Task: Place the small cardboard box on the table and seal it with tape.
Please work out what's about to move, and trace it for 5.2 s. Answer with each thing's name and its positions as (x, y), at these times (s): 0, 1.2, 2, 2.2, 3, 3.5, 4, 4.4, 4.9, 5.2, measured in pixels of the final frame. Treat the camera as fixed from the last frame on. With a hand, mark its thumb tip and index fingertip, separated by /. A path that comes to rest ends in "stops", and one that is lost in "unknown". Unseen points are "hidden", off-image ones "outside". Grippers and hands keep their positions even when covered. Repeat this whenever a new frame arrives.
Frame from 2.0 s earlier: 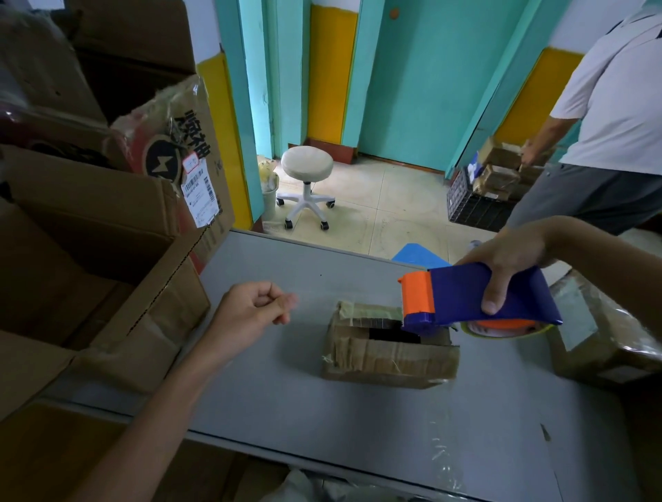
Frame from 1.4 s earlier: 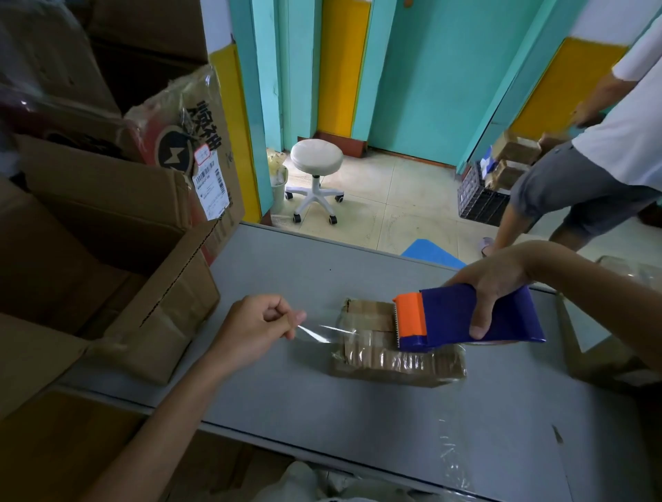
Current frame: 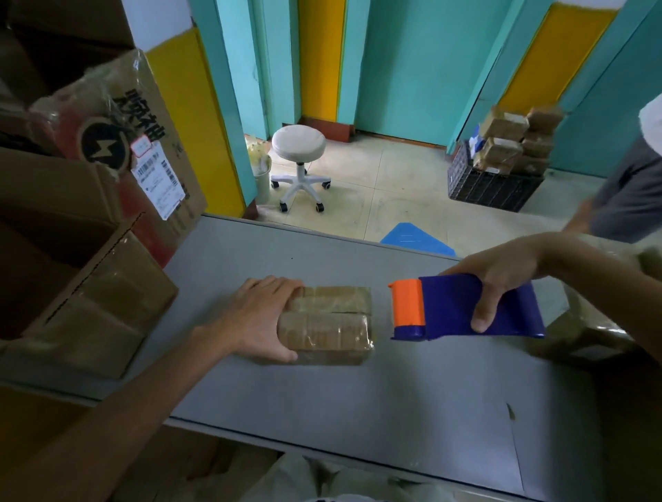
small cardboard box: (319, 325) (324, 319) (336, 296) (340, 303) (322, 321) stops
blue and orange tape dispenser: (463, 307) (422, 321) (440, 287) (432, 293) (409, 293) (373, 320) (360, 354) (379, 389) (390, 397) (387, 372)
left hand: (305, 350)/(308, 278) (304, 356)/(307, 284) (311, 329)/(333, 258) (345, 363)/(340, 267) (343, 269)/(352, 259) (311, 288)/(321, 302) (293, 313)/(302, 339) (314, 341)/(327, 350) (307, 374)/(325, 388) (285, 340)/(288, 359)
right hand: (485, 335)/(444, 311) (430, 344)/(400, 320) (431, 305)/(421, 255) (424, 313)/(410, 265) (414, 330)/(382, 274) (391, 357)/(352, 305) (372, 391)/(331, 334) (390, 429)/(343, 358) (408, 431)/(353, 374) (404, 406)/(356, 356)

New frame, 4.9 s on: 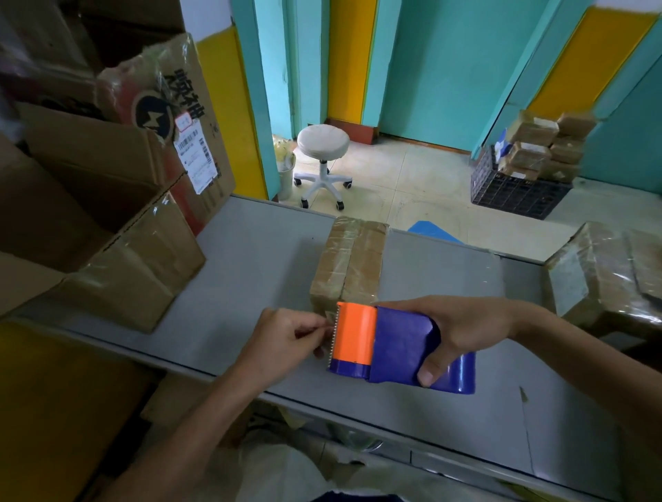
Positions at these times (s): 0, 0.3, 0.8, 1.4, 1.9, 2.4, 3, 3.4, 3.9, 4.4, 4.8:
small cardboard box: (349, 277) (349, 277) (349, 277) (353, 257) (362, 261) (361, 264) (357, 270) (351, 270) (350, 255) (361, 306) (364, 328)
blue and orange tape dispenser: (401, 348) (400, 326) (408, 313) (417, 317) (447, 324) (432, 310) (445, 287) (437, 279) (416, 256) (461, 247) (453, 278)
left hand: (323, 327)/(340, 337) (304, 297)/(307, 310) (305, 284)/(302, 296) (364, 268)/(376, 248) (364, 275)/(371, 247) (362, 270)/(371, 245) (382, 301)/(379, 265) (322, 239)/(290, 199) (388, 287)/(315, 255) (311, 277)/(339, 238) (374, 326)/(341, 259)
right hand: (417, 377)/(367, 326) (414, 357)/(371, 312) (414, 340)/(381, 309) (423, 346)/(388, 312) (454, 352)/(422, 315) (435, 334)/(403, 283) (440, 306)/(440, 249) (428, 297)/(428, 245) (405, 275)/(425, 221) (449, 268)/(465, 209) (444, 304)/(443, 241)

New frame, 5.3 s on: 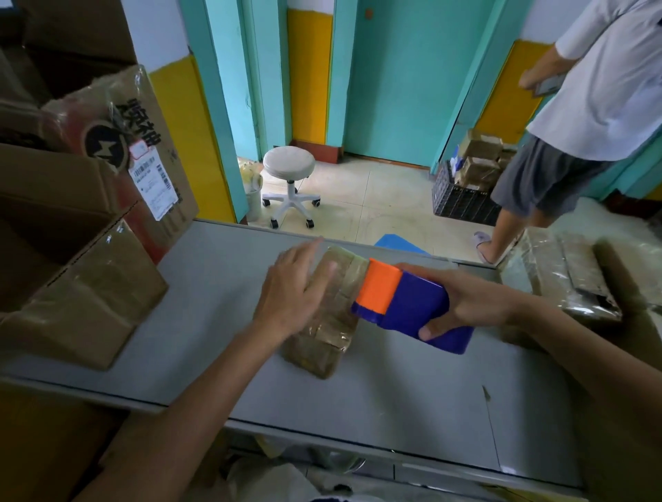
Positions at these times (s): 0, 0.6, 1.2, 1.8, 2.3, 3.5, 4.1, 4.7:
small cardboard box: (327, 313) (326, 309) (326, 309) (326, 309) (326, 309) (342, 282) stops
blue and orange tape dispenser: (412, 305) (384, 312) (381, 292) (394, 303) (429, 329) (418, 336) (424, 338) (407, 332)
left hand: (332, 253)/(322, 234) (327, 291)/(337, 295) (328, 280)/(335, 279) (321, 271)/(327, 279) (297, 291)/(297, 300) (355, 294)/(361, 268) stops
right hand: (418, 335)/(389, 281) (397, 343)/(358, 285) (390, 319)/(354, 269) (404, 333)/(366, 293) (443, 359)/(400, 323) (429, 363)/(392, 325) (439, 366)/(401, 326) (412, 359)/(383, 324)

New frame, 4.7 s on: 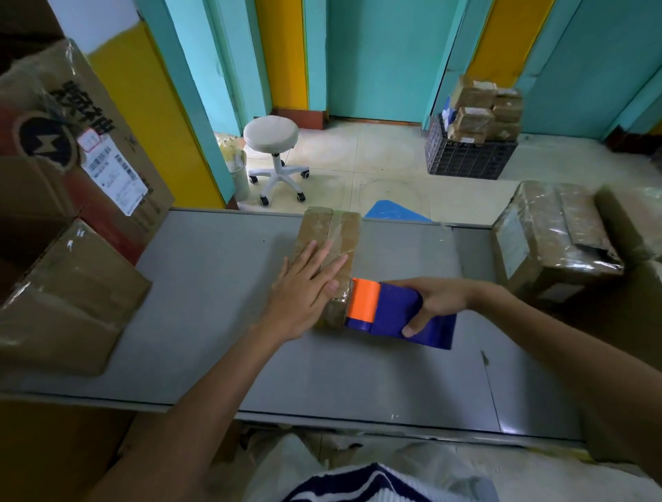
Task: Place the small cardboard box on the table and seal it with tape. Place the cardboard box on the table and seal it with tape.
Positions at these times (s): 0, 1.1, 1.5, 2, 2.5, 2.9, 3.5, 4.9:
small cardboard box: (327, 267) (331, 266) (327, 268) (328, 264) (328, 260) (386, 234) (600, 351) hidden
blue and orange tape dispenser: (398, 312) (418, 298) stops
left hand: (336, 280)/(342, 249) (290, 271)/(290, 244) (310, 302)/(307, 277) (315, 297)/(296, 279) (316, 291)/(320, 263) (364, 239)/(352, 203) (569, 378)/(580, 329) outside
right hand: (406, 338)/(375, 304) (403, 308)/(404, 261) (348, 300)/(348, 255) (346, 290)/(348, 257) (339, 290)/(342, 255) (411, 199)/(416, 202) (599, 298)/(622, 283) (24, 199)/(38, 150)

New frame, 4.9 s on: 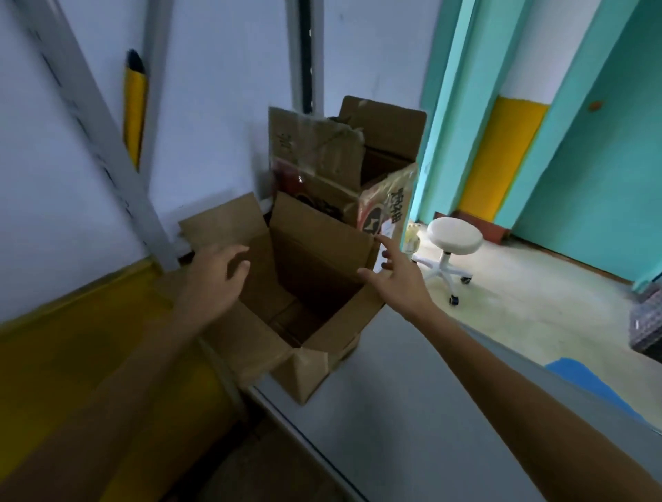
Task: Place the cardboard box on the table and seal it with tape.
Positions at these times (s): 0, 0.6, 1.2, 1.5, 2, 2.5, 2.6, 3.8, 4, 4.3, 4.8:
medium cardboard box with white labels: (290, 295) (299, 306) (377, 365) (467, 373) (482, 366) (499, 370) (500, 371) (494, 391) (499, 393) (501, 396) (506, 415)
left hand: (246, 259)/(247, 245) (242, 299)/(251, 297) (302, 380)/(260, 343) (431, 405)/(378, 355) (400, 287)/(426, 288) (402, 352)/(446, 333) (418, 333)/(451, 325) (497, 365)/(500, 327) (499, 366)/(501, 329) (499, 374)/(498, 334) (501, 397)/(504, 343)
right hand: (357, 264)/(375, 232) (383, 274)/(380, 264) (538, 384)/(522, 360) outside (661, 379)/(625, 372) (598, 396)/outside (603, 398)/outside outside outside outside outside

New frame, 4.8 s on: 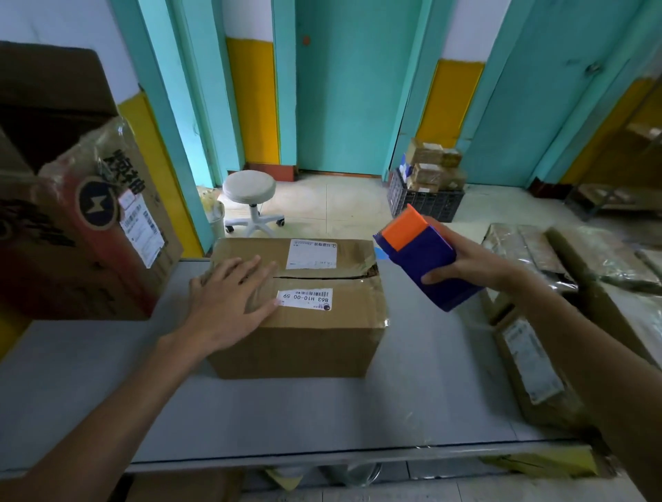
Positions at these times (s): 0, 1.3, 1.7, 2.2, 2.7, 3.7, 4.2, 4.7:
blue and orange tape dispenser: (429, 257) (245, 238) (225, 252) (232, 243) (213, 227) (317, 212) (314, 246) (307, 262)
left hand: (281, 298)/(276, 255) (212, 232)/(228, 234) (214, 235)/(213, 241) (207, 226)/(223, 215) (193, 219)/(202, 222) (142, 216)/(149, 221) (151, 252)/(151, 255) (210, 299)/(214, 304)
right hand: (421, 285)/(410, 226) (275, 263)/(240, 233) (261, 279)/(224, 248) (259, 259)/(229, 227) (250, 243)/(208, 204) (330, 207)/(322, 205) (319, 254)/(309, 252) (303, 270)/(296, 264)

